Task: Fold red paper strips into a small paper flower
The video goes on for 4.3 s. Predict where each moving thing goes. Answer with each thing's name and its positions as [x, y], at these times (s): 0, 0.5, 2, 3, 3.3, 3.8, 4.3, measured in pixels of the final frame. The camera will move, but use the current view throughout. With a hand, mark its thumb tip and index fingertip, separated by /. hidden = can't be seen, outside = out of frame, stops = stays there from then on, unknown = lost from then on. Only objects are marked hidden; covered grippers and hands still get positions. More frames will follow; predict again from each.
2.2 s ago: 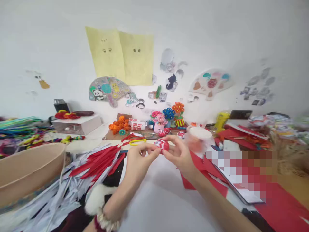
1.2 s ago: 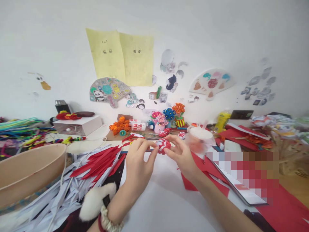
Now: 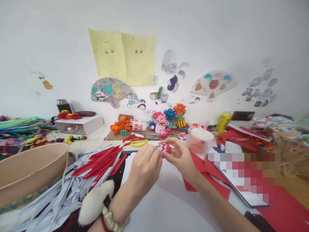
left hand: [160, 154]/[161, 161] [162, 154]/[164, 157] [157, 150]/[159, 153] [159, 159]/[169, 154] [156, 155]/[163, 157] [160, 151]/[160, 152] [159, 150]/[159, 153]
right hand: [163, 152]/[166, 143] [164, 150]/[166, 142] [170, 146]/[165, 139] [167, 147]/[168, 140] [167, 147]/[168, 139] [164, 152]/[167, 140] [164, 151]/[165, 139]

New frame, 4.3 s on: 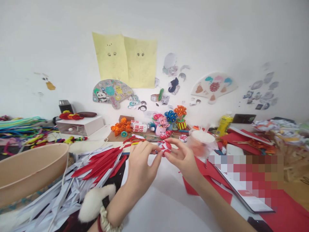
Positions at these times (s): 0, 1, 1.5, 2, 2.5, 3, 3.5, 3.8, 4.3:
right hand: [165, 153]/[166, 141] [166, 155]/[168, 142] [164, 155]/[166, 142] [167, 153]/[168, 141] [166, 154]/[168, 141] [164, 156]/[167, 142] [167, 153]/[168, 140] [167, 154]/[167, 141] [172, 145]/[166, 136]

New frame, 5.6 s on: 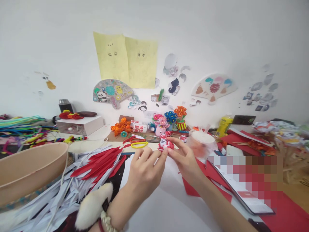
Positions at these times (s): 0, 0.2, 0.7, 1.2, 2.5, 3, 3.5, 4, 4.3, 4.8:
left hand: [163, 158]/[168, 153] [163, 157]/[169, 154] [160, 153]/[162, 153] [159, 153]/[160, 156] [163, 152]/[163, 154] [161, 150]/[160, 156] [158, 146]/[157, 149] [159, 151]/[160, 153] [158, 153]/[159, 156] [162, 153]/[161, 154]

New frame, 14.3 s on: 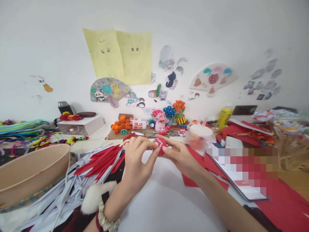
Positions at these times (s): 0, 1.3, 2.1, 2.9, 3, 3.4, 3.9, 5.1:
left hand: [158, 148]/[158, 151] [163, 154]/[157, 136] [155, 148]/[156, 148] [155, 147]/[156, 148] [155, 147]/[156, 148] [152, 147]/[153, 150] [153, 145]/[152, 147] [156, 147]/[157, 149]
right hand: [163, 148]/[157, 135] [170, 140]/[157, 139] [169, 146]/[159, 135] [167, 148]/[160, 134] [167, 148]/[160, 134] [164, 150]/[159, 135] [167, 145]/[158, 136] [166, 146]/[157, 135]

